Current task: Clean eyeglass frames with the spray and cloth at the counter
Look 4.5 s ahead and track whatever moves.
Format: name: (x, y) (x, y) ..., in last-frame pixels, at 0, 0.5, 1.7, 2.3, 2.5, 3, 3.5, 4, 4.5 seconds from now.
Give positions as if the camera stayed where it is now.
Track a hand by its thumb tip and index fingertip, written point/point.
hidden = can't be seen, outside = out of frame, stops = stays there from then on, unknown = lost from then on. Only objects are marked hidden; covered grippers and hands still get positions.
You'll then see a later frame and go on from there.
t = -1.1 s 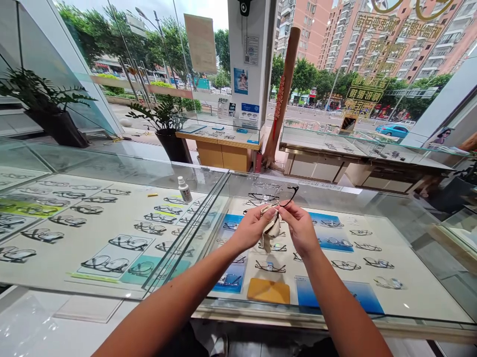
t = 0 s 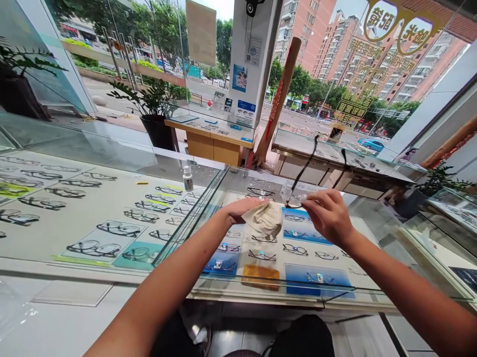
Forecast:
beige cleaning cloth: (265, 219) (266, 229) (272, 221) (271, 218) (270, 217) (267, 219) (264, 206) (264, 219) (265, 215)
black half-rim eyeglasses: (307, 201) (280, 212) (275, 204) (275, 205) (276, 206) (275, 205) (275, 207) (270, 212) (273, 212)
left hand: (273, 201)/(269, 214) (275, 216)/(268, 223) (276, 202)/(272, 207) (275, 206)/(272, 208) (276, 212)/(274, 207) (273, 208)/(267, 212) (263, 190)/(262, 200) (272, 209)/(267, 208) (271, 206)/(265, 207)
right hand: (306, 206)/(300, 208) (286, 217)/(277, 223) (277, 200)/(276, 205) (276, 199)/(277, 205) (276, 199)/(275, 205) (276, 198)/(276, 205) (272, 206)/(271, 212) (267, 212)/(270, 219) (270, 208)/(270, 215)

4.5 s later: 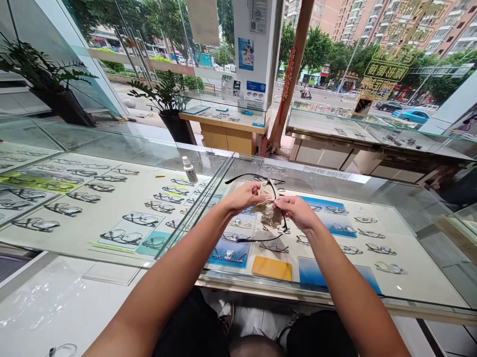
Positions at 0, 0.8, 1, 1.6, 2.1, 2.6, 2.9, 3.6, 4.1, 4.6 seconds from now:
beige cleaning cloth: (269, 209) (269, 210) (265, 207) (256, 194) (260, 191) (265, 187) (266, 199) (264, 206) (263, 202) (266, 205)
black half-rim eyeglasses: (279, 205) (278, 203) (281, 203) (284, 197) (288, 197) (287, 198) (280, 203) (283, 208) stops
left hand: (274, 199)/(270, 199) (276, 189)/(269, 197) (273, 197)/(268, 201) (252, 164)/(249, 176) unknown
right hand: (273, 202)/(275, 209) (274, 201)/(273, 206) (276, 200)/(276, 206) (281, 197)/(281, 203) (287, 193)/(286, 199) (286, 194)/(282, 201) (276, 198)/(275, 206) (275, 203)/(277, 211) stops

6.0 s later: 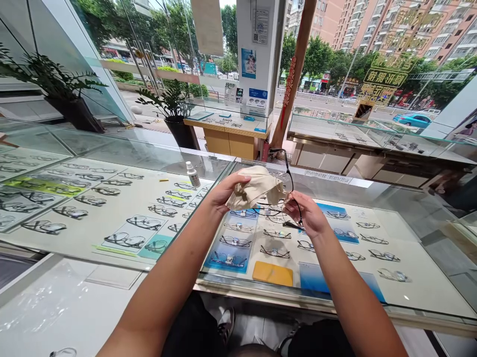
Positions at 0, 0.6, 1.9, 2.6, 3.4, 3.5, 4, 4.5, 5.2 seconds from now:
beige cleaning cloth: (255, 186) (260, 199) (275, 193) (269, 195) (238, 185) (241, 190) stops
black half-rim eyeglasses: (289, 197) (281, 206) (276, 208) (275, 207) (290, 194) (294, 193) (298, 195) (292, 186) (283, 174)
left hand: (252, 178)/(257, 172) (272, 190)/(259, 185) (279, 195)/(277, 193) (275, 189)/(271, 192) (242, 180)/(239, 173) (244, 176)/(242, 166) (290, 209)/(289, 201) (276, 194)/(278, 192) (258, 178)/(257, 182)
right hand: (291, 194)/(289, 201) (279, 201)/(280, 209) (273, 205)/(270, 207) (273, 201)/(270, 210) (292, 190)/(289, 194) (298, 187)/(294, 189) (303, 187)/(300, 189) (302, 185)/(297, 182) (307, 182)/(308, 171)

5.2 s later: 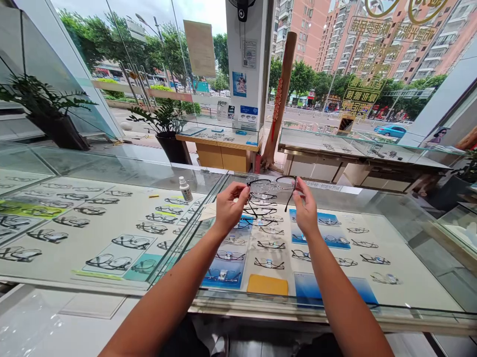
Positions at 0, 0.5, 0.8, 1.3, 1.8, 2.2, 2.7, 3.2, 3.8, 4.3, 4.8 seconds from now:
black half-rim eyeglasses: (273, 184) (286, 150) (287, 142) (284, 140) (286, 142) (287, 142) (292, 143) (293, 143) (287, 143) stops
left hand: (250, 189)/(249, 193) (246, 148)/(246, 143) (243, 135)/(243, 123) (245, 135)/(244, 126) (250, 138)/(250, 131) (251, 141)/(253, 133) (248, 141)/(251, 133) (248, 140)/(251, 135) (248, 138)/(249, 131) stops
right hand: (295, 191)/(295, 180) (324, 159)/(326, 150) (334, 149)/(334, 143) (327, 149)/(325, 139) (330, 149)/(327, 142) stops

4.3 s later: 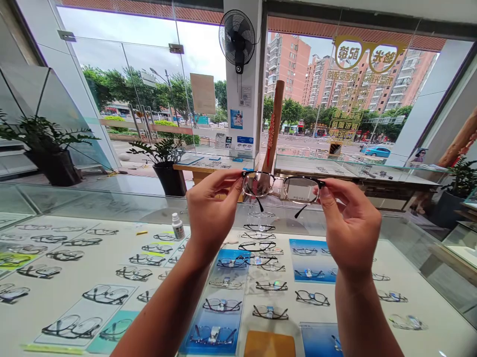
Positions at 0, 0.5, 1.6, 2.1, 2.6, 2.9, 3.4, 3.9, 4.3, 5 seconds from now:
black half-rim eyeglasses: (281, 184) (283, 184) (287, 186) (279, 207) (281, 211) (283, 208) (279, 205) (288, 194) (278, 193) (268, 204)
left hand: (245, 180)/(245, 174) (243, 180)/(245, 174) (251, 182)/(255, 179) (253, 190)/(259, 189) (259, 194)/(265, 187) (256, 192)/(262, 187) (276, 199)/(270, 193) (272, 198)/(271, 197) (280, 198)/(281, 203) (262, 205)/(261, 207)
right hand: (323, 190)/(319, 185) (324, 187)/(321, 181) (321, 178)/(313, 179) (288, 204)/(286, 205) (283, 212)/(283, 217) (286, 208)/(285, 212) (282, 209)/(282, 214) (290, 193)/(288, 197) (281, 199)/(278, 200) (294, 200)/(289, 195)

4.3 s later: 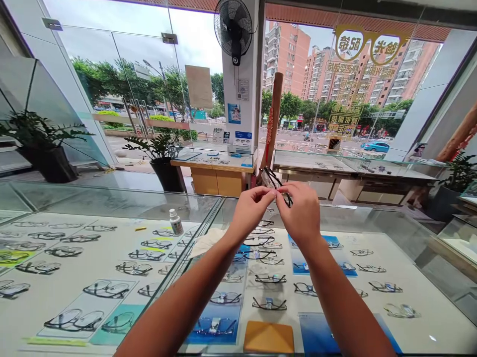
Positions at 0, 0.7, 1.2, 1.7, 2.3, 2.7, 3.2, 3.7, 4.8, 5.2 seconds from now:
black half-rim eyeglasses: (276, 187) (267, 199) (263, 211) (266, 210) (266, 210) hidden hidden hidden hidden hidden
thin dark-rimmed eyeglasses: hidden hidden hidden (263, 218) (262, 216) (260, 181) (273, 213) (272, 230) (270, 233) (269, 233)
left hand: (278, 192)/(279, 197) (260, 200)/(260, 202) (257, 212)/(257, 213) (259, 213)/(260, 215) (259, 210)/(259, 213) (253, 186)/(260, 185) (266, 216)/(273, 216) (272, 231)/(271, 234) (271, 232)/(267, 237) (270, 231)/(266, 234)
right hand: (278, 193)/(276, 194) (292, 195)/(287, 190) (296, 190)/(290, 187) (293, 192)/(286, 190) (287, 193)/(280, 191) (282, 195)/(280, 199) (276, 213)/(277, 220) (275, 229)/(274, 234) stops

